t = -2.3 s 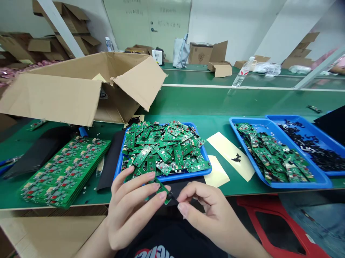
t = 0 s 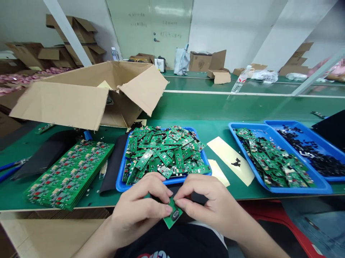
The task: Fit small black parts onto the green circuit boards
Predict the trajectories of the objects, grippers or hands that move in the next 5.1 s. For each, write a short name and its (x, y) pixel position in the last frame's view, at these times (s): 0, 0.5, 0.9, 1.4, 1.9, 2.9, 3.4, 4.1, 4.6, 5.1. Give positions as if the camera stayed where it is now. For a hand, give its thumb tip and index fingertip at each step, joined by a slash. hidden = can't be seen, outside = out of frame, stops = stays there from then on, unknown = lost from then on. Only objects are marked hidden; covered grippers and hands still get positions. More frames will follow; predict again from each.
small green circuit board: (172, 212) (163, 188) (169, 177) (173, 186) (167, 187) (174, 174) (169, 175) (172, 181) (172, 179) (175, 173)
thin black foam strip: hidden (169, 181) (175, 178) hidden hidden (184, 196) (183, 206) (189, 206) hidden hidden
left hand: (170, 208)/(172, 216) (170, 189)/(166, 181) (171, 186)/(168, 158) (164, 183)/(175, 166) (168, 175)/(178, 187) (164, 184)/(178, 179) (163, 180)/(171, 174) (170, 186)/(172, 172) (170, 187)/(177, 174) (171, 180)/(176, 169)
right hand: (179, 201)/(177, 210) (173, 189)/(173, 196) (177, 182)/(175, 189) (183, 180)/(171, 172) (185, 175)/(175, 176) unknown

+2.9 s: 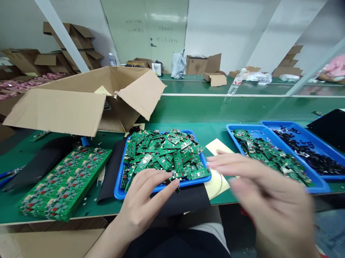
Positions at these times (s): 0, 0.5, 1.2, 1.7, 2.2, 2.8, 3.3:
small green circuit board: (174, 179) (168, 181) (171, 187) (172, 185) (174, 179) (173, 189) (174, 188)
thin black foam strip: (184, 203) (183, 213) (190, 213) hidden hidden (203, 178) (190, 201)
left hand: (163, 190)/(178, 185) (162, 186)/(170, 180) (170, 192)/(171, 178) (170, 193)/(176, 179) (170, 186)/(175, 174) (166, 183)/(165, 172) (168, 177)/(165, 171)

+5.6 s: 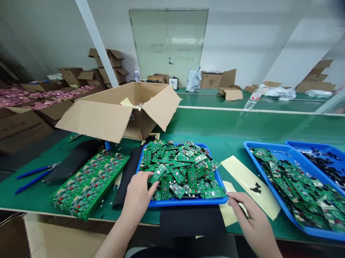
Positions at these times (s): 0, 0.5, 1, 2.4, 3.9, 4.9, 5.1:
small green circuit board: (157, 174) (161, 188) (189, 220) (196, 225) (193, 218) (196, 205) (197, 205)
thin black foam strip: (244, 209) (222, 209) (220, 217) hidden (201, 204) (202, 202) hidden
left hand: (156, 180)/(154, 176) (155, 191)/(155, 178) (193, 206)/(193, 207) (199, 211)/(205, 205) (197, 208)/(199, 216) (197, 208)/(207, 213) (196, 208)/(208, 202)
right hand: (233, 201)/(227, 198) (213, 201)/(208, 195) (211, 209)/(204, 200) (208, 215)/(198, 190) (209, 210)/(194, 196) (209, 204)/(203, 202) (208, 203)/(203, 200)

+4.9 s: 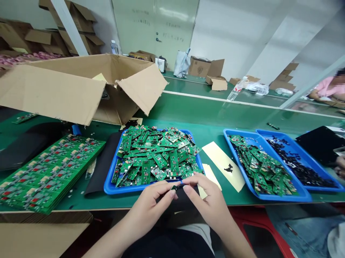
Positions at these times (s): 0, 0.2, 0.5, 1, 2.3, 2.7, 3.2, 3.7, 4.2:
small green circuit board: (174, 189) (174, 189) (173, 188) (165, 181) (172, 195) (173, 192) (172, 190) (168, 187) (169, 193)
left hand: (175, 191)/(184, 195) (174, 192)/(186, 185) (174, 195)/(179, 181) (168, 188)/(168, 175) (169, 198)/(175, 189) (173, 199)/(178, 181) (166, 195)/(178, 183) (165, 191)/(170, 172) (164, 192)/(172, 179)
right hand: (187, 186)/(182, 185) (186, 185)/(182, 183) (187, 190)/(181, 192) (189, 209)/(179, 212) (177, 199)/(183, 206) (181, 189)/(176, 195) (188, 188)/(180, 182) (178, 198)/(173, 203) (187, 184)/(179, 185)

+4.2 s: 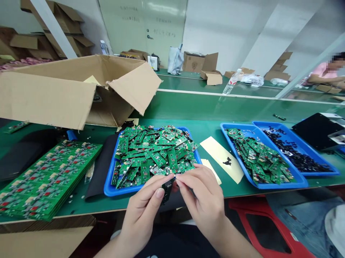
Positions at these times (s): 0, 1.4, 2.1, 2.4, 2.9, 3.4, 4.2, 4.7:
small green circuit board: (167, 191) (171, 200) (177, 193) (176, 187) (173, 189) (172, 192) (173, 189) (174, 179)
thin black foam strip: hidden hidden (190, 205) (193, 214) (196, 212) hidden hidden hidden
left hand: (162, 190)/(170, 177) (179, 191)/(181, 211) (171, 196)/(180, 188) (167, 191)/(176, 187) (171, 191)/(173, 183) (173, 197)/(171, 180) (167, 189)/(171, 177) (168, 184)/(176, 182)
right hand: (184, 181)/(176, 182) (190, 185)/(177, 189) (214, 165)/(203, 154) (176, 198)/(168, 183) (177, 192)/(179, 196) (175, 188)/(176, 192) (179, 185)/(172, 190) (180, 183)/(175, 191)

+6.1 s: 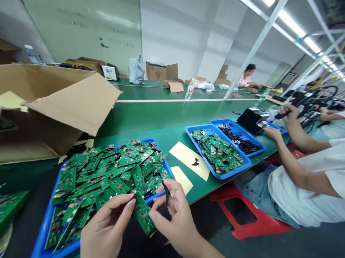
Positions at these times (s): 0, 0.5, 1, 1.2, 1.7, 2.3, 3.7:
small green circuit board: hidden hidden hidden (55, 235) (57, 247) (101, 236) (133, 208)
thin black foam strip: (166, 193) (222, 156) (198, 174) (186, 184) (141, 219) (135, 212) (151, 194)
left hand: (132, 202)/(131, 197) (130, 215)/(133, 201) (78, 251)/(87, 240) (58, 248)/(62, 240) outside/(64, 251) (88, 254)/(94, 240) (108, 245)/(106, 249)
right hand: (152, 216)/(160, 186) (213, 154)/(221, 146) unknown

